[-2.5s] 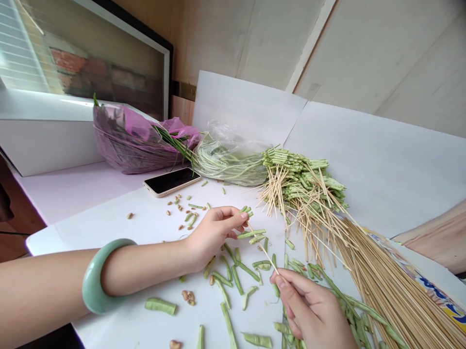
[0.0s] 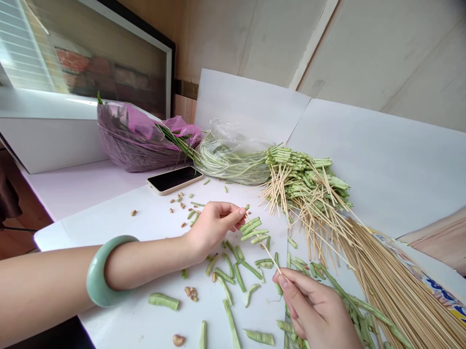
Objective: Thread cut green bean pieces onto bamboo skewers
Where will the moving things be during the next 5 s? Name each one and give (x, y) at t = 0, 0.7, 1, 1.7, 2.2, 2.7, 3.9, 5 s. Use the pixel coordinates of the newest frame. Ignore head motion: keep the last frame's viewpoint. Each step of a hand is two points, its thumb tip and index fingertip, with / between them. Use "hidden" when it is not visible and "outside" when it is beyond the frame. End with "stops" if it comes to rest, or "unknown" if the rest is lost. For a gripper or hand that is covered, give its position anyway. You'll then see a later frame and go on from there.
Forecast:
bamboo skewer: (268, 253) (268, 253) (267, 254) (278, 244) (276, 245) (270, 247) stops
handful of cut green bean pieces: (251, 228) (252, 231) (249, 233) (266, 219) (263, 220) (255, 225) stops
single cut green bean piece: hidden hidden hidden hidden (242, 215) (244, 201) (247, 207) (250, 218)
left hand: (252, 208)/(245, 224) (254, 219)/(248, 223) (250, 226)/(244, 229) (240, 251)/(247, 252) (247, 221)/(246, 219) (251, 207)/(247, 202) (246, 213)/(252, 206) (232, 218)/(254, 211)
right hand: (275, 274)/(273, 293) (281, 280)/(268, 290) (280, 278)/(272, 297) (287, 267)/(279, 272) (286, 268)/(279, 280) (279, 273)/(272, 276) (278, 272)/(274, 285) (278, 271)/(273, 283)

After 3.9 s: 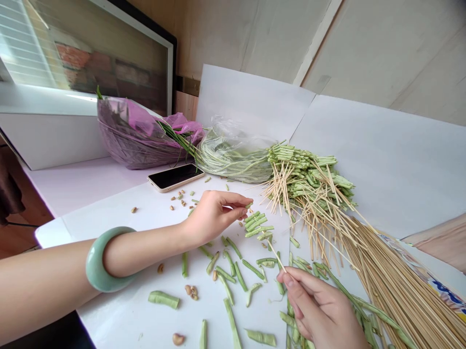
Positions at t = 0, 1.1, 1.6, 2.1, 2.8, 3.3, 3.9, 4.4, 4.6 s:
single cut green bean piece: (248, 206) (252, 217) (253, 216) (251, 222) (247, 224) (248, 222) stops
left hand: (248, 211)/(254, 204) (233, 216)/(256, 209) (241, 221)/(261, 212) (256, 215)/(254, 205) (251, 216)/(254, 207) (254, 214)/(252, 206) (258, 226)/(254, 212) (261, 233)/(256, 214) (260, 234)/(257, 215)

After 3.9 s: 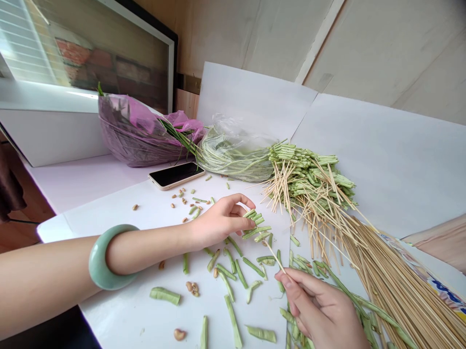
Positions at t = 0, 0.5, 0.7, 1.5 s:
bamboo skewer: (270, 249) (270, 249) (270, 250) (294, 233)
handful of cut green bean pieces: (254, 225) (255, 224) (254, 224) (280, 202)
single cut green bean piece: (250, 214) (250, 215) (248, 216) (277, 192)
left hand: (259, 224)/(255, 210) (261, 231)/(257, 212) (261, 232)/(258, 213) (271, 233)/(267, 227)
right hand: (281, 274)/(274, 284) (282, 274)/(271, 276) (281, 274)/(273, 279) (311, 260)/(289, 262)

